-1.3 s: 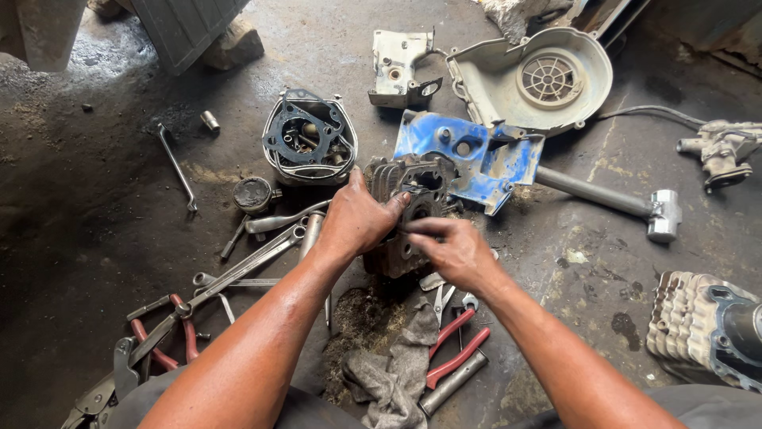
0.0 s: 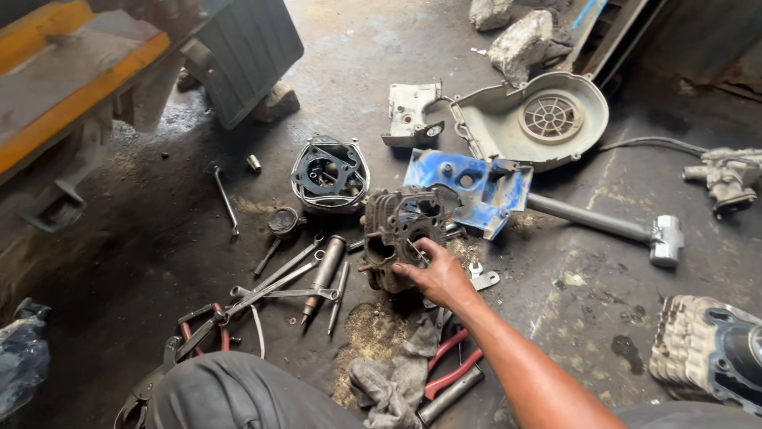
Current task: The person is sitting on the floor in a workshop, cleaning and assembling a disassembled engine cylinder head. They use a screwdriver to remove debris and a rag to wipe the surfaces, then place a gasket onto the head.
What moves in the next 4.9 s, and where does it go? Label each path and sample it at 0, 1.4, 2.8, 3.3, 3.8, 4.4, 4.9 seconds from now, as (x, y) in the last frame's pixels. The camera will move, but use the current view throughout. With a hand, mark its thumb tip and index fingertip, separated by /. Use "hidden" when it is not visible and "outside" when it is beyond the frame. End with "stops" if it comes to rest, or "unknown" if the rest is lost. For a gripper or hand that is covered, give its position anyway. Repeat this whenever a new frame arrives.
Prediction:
small green-handled screwdriver: (419, 251) (415, 229) (399, 242) (396, 241) (397, 241) (394, 244) (391, 247)
left hand: (181, 331)/(160, 339) (393, 236)/(360, 197) (395, 237)/(373, 207) stops
right hand: (393, 270)/(412, 249) (443, 250)/(432, 239) (434, 259)/(429, 249) (436, 256)/(430, 246) (438, 256)/(432, 247) (436, 265)/(427, 258) (430, 270)/(424, 261)

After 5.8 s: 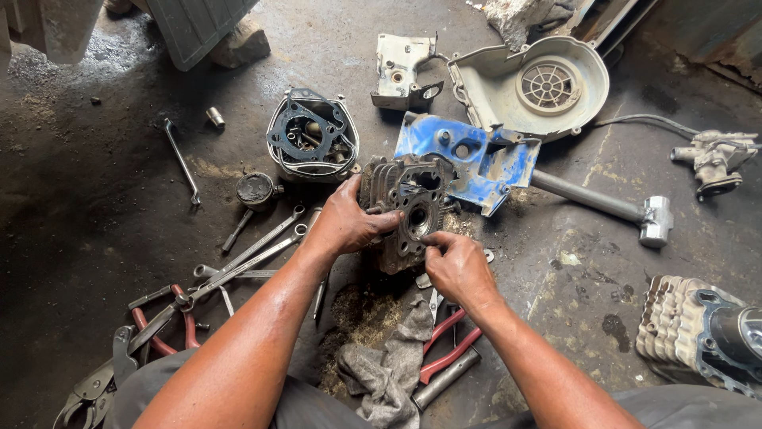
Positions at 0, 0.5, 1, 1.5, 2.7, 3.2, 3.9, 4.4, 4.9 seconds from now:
small green-handled screwdriver: (420, 241) (422, 243) (415, 243) (424, 294) stops
dirty grey rag: (387, 369) (387, 369) (387, 369) (387, 369) (434, 294) (429, 251) (382, 373) stops
flat steel scraper blade: (425, 280) (425, 280) (425, 280) (425, 280) (425, 280) (425, 280) (425, 280) (457, 265) (489, 256)
left hand: (399, 218)/(371, 181) (398, 219)/(374, 185) (398, 220)/(373, 183) (401, 221)/(376, 182) (403, 219)/(380, 183) (399, 218)/(376, 182) (404, 206)/(374, 172) (368, 185)/(372, 189) (365, 184)/(365, 199)
right hand: (433, 250)/(424, 242) (431, 250)/(425, 243) (424, 253)/(419, 247) (399, 371)/(389, 330) (436, 243)/(433, 224) (421, 252)/(425, 216) (438, 344)/(422, 319) (478, 271)/(471, 262) (476, 230)/(473, 217)

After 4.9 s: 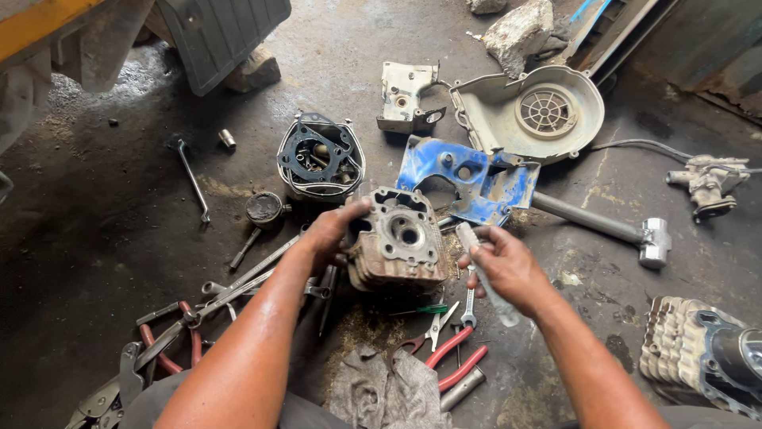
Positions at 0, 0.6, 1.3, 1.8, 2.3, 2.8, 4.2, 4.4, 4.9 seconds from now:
flat steel scraper blade: (486, 274) (418, 243) (464, 194) (455, 180) (447, 179) (451, 181) (465, 261) (433, 234) (408, 234)
left hand: (366, 205)/(365, 219) (384, 222)/(371, 218) stops
right hand: (473, 249)/(469, 236) (435, 242)/(434, 235) (433, 226)/(428, 229) (430, 220)/(425, 219) (432, 217)/(426, 220) (429, 220)/(428, 223) (472, 231)/(469, 214) (446, 237)/(446, 223) (427, 237)/(430, 231)

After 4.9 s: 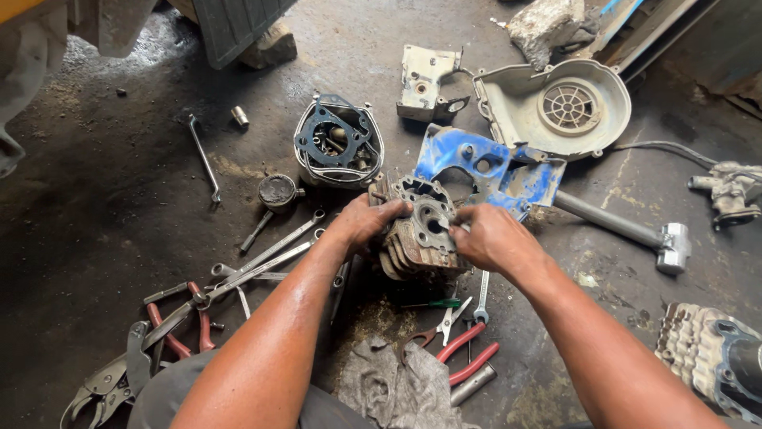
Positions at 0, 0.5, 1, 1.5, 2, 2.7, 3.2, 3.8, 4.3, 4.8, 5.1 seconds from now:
finned engine cylinder head: (420, 229) (419, 230) (437, 236) (418, 237) stops
flat steel scraper blade: (457, 226) (460, 227) (478, 247) (467, 249) (457, 249) (456, 248) (455, 248) hidden hidden hidden hidden
left hand: (407, 208)/(389, 206) (409, 206)/(393, 204) (442, 231)/(418, 202) (442, 230)/(407, 191) (443, 234)/(412, 199) stops
right hand: (452, 230)/(454, 224) (459, 241)/(456, 233) (482, 256)/(472, 237) (477, 260)/(475, 240) (459, 253)/(457, 249) (454, 268)/(454, 266) (457, 252)/(456, 246) (447, 265)/(446, 260) (441, 272)/(440, 257) stops

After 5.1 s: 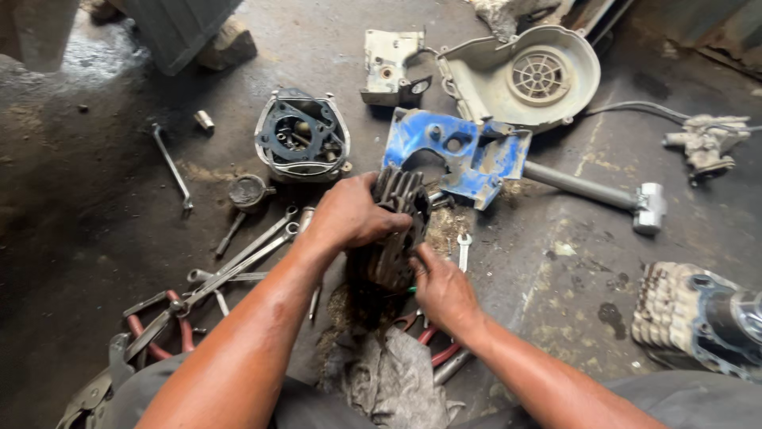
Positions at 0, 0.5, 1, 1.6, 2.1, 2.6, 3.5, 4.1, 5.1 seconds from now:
small green-handled screwdriver: (412, 288) (412, 288) (412, 288) (412, 288) (412, 288) (412, 288) (414, 265) (415, 250) (424, 250)
flat steel scraper blade: hidden hidden hidden hidden hidden (405, 250) (410, 284) stops
left hand: (408, 225)/(381, 189) (404, 227)/(385, 186) (404, 227)/(386, 188) (402, 229)/(386, 192) (403, 230)/(385, 194) (404, 230)/(386, 188) (404, 229)/(386, 192) (409, 221)/(386, 180) (387, 213)/(382, 172)
right hand: (415, 261)/(417, 250) (416, 264)/(416, 251) (415, 269)/(414, 258) (421, 258)/(426, 253) (426, 257)/(423, 244) (428, 252)/(434, 242) (434, 410)/(418, 394) (434, 258)/(420, 246) (432, 253)/(427, 250)

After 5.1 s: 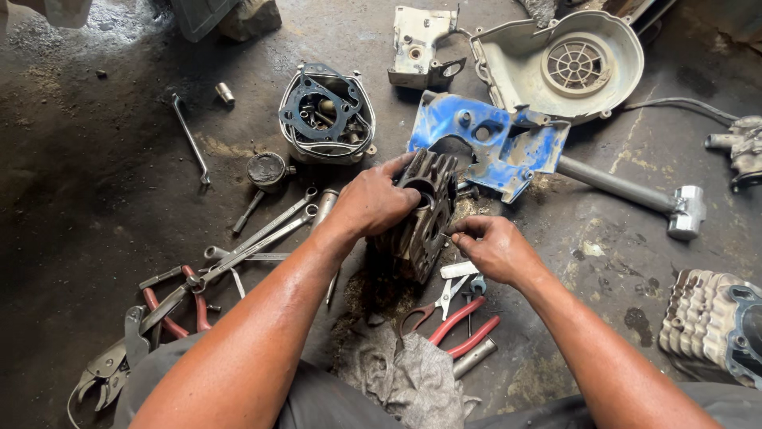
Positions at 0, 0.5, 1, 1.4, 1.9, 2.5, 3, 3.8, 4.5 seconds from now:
right hand: (455, 239)/(449, 236) (450, 237)/(448, 231) (451, 233)/(446, 225) (450, 234)/(448, 225) (456, 230)/(447, 220) (460, 239)/(444, 226) (454, 296)/(442, 285) (458, 239)/(449, 227) (457, 238)/(451, 231)

